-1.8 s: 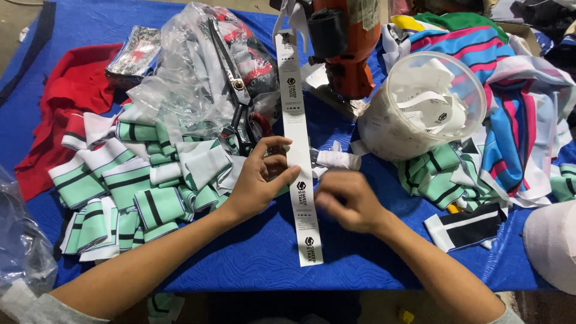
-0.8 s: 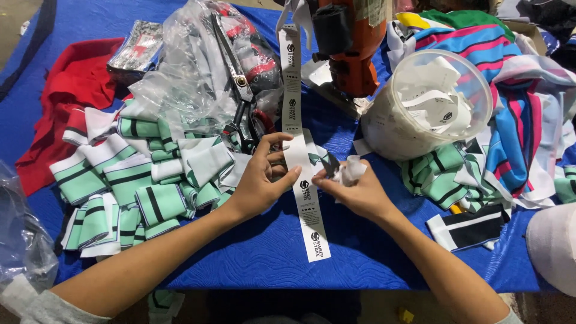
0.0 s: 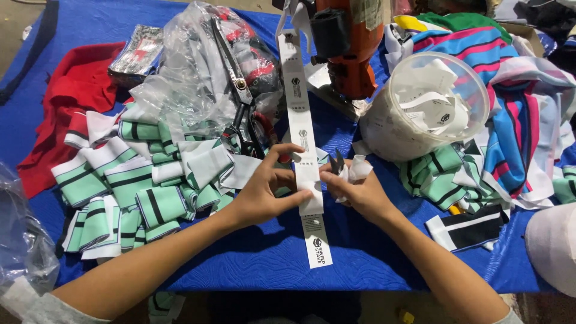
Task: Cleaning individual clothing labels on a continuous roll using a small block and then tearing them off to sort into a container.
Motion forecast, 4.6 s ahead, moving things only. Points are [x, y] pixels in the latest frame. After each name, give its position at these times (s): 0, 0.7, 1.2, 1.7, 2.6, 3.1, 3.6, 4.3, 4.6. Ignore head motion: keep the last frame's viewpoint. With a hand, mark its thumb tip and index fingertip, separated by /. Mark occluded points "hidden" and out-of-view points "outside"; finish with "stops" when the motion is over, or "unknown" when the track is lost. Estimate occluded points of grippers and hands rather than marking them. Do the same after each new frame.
long white printed label strip: [303, 144] [298, 147] [291, 151] [303, 150] [306, 144] stops
thread snips wrapped in white cloth: [348, 170] [338, 180] [332, 169] [344, 178] [329, 185] stops
left hand: [310, 200]/[304, 152] [305, 179]/[306, 160] [298, 170]/[299, 147] [303, 188]/[310, 158] [304, 195]/[315, 163] stops
right hand: [324, 175]/[321, 177] [311, 193]/[310, 193] [332, 159]/[319, 179] [334, 170]/[341, 195] [316, 184]/[328, 207] stops

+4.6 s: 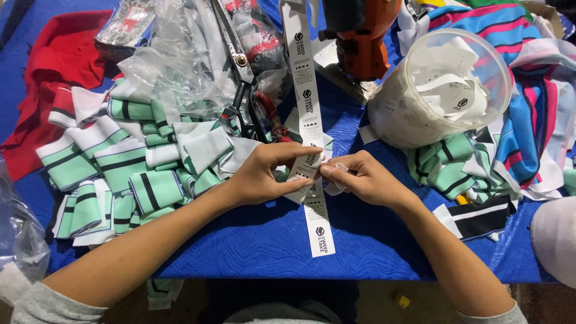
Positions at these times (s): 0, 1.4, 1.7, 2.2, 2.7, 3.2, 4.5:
long white printed label strip: [311, 129] [311, 128] [310, 128] [310, 128] [309, 129] [310, 130] [301, 75]
thread snips wrapped in white cloth: [333, 173] [329, 172] [328, 172] [328, 172] [327, 172] [328, 172] [325, 142]
left hand: [309, 181]/[322, 147] [311, 182]/[323, 146] [311, 181]/[324, 146] [311, 182]/[325, 146] [312, 183]/[324, 146] [311, 183]/[324, 147] [304, 159]/[295, 110]
right hand: [320, 169]/[335, 196] [316, 168]/[332, 194] [314, 166]/[331, 194] [314, 166]/[334, 194] [315, 167]/[334, 194] [316, 168]/[333, 195] [317, 166]/[326, 161]

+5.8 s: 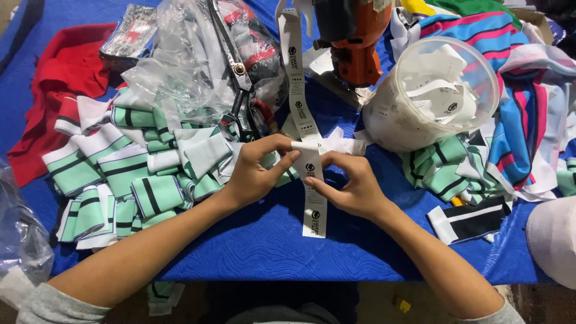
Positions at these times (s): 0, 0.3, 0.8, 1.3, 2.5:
long white printed label strip: [296, 86] [296, 86] [296, 86] [296, 86] [297, 117]
short white printed label piece: [313, 184] [316, 179] [310, 167] [314, 152] hidden
left hand: [299, 155]/[304, 150] [307, 172]/[305, 145] [298, 152]/[298, 140] [299, 150]/[302, 148] [318, 220]/[300, 215]
right hand: [304, 179]/[314, 171] [311, 174]/[314, 160] [305, 174]/[310, 175] [312, 166]/[320, 148] [422, 62]/[453, 55]

